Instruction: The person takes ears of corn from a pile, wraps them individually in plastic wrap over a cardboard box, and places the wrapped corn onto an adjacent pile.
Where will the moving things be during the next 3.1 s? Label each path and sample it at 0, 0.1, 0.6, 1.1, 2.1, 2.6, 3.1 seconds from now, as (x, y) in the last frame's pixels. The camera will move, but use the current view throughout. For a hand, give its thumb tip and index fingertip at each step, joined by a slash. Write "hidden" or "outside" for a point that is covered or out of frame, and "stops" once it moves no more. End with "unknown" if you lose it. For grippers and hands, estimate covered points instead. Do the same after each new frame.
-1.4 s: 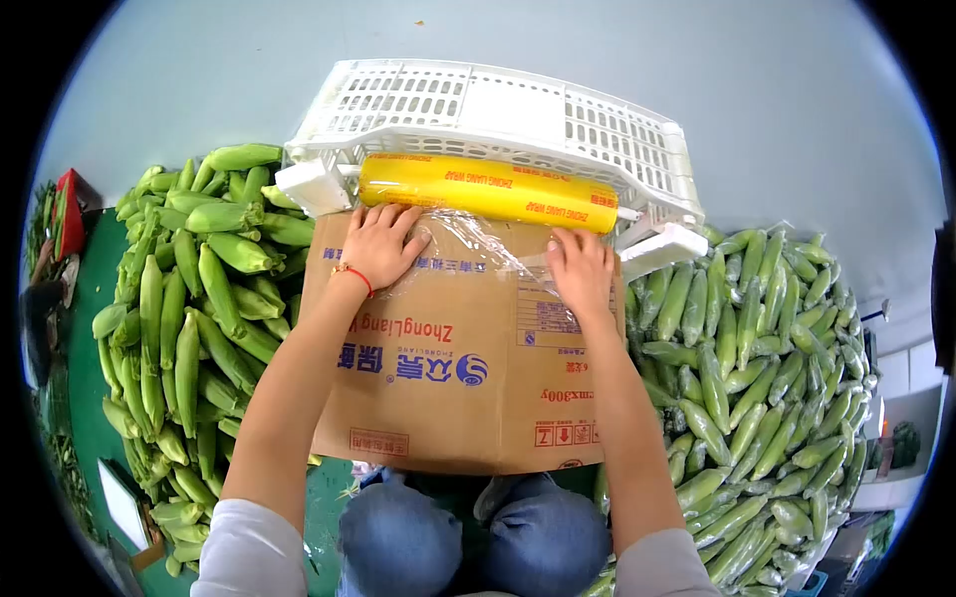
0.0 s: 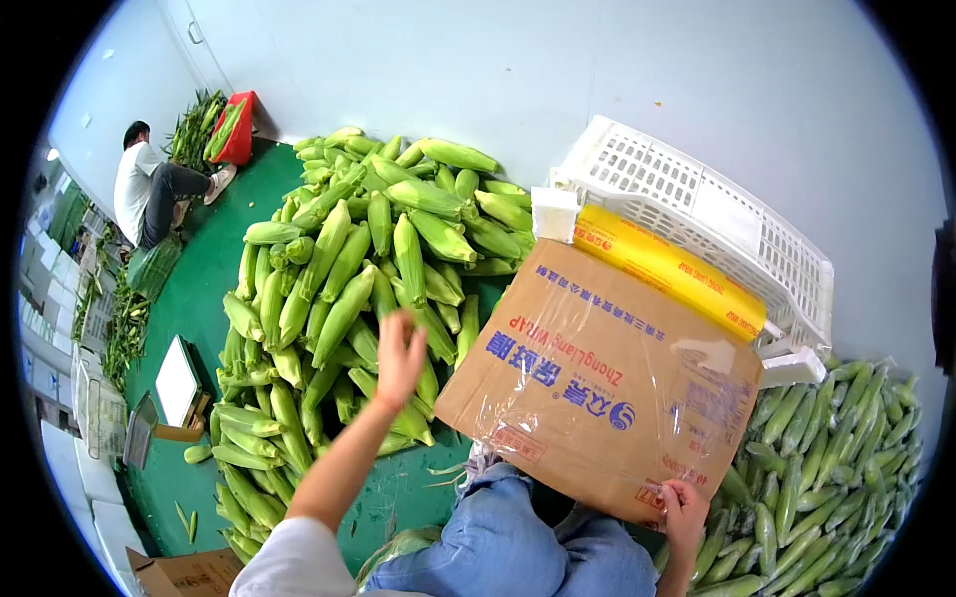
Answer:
ear of corn in green husk: (408, 257) (408, 257) (509, 334) (639, 412) (621, 375) (601, 516) (625, 429)
yellow roll of plastic wrap: (668, 272) (668, 272) (668, 272) (668, 272) (668, 272) (679, 278) (703, 288)
clear sheet of plastic film: (612, 385) (613, 384) (616, 395) (666, 366) (651, 368) (689, 388) (625, 429)
left hand: (428, 336)/(416, 320) (424, 280)/(399, 261) (476, 380)/(472, 331) (603, 431)/(636, 406) (620, 332)/(636, 284) (631, 344)/(648, 300) (618, 330)/(624, 324)
right hand: (666, 490)/(665, 488) (667, 488)/(665, 488) (667, 485)/(667, 484) (654, 431)/(675, 414) (620, 408)/(640, 371) (623, 536)/(640, 505) (662, 444)/(621, 438)

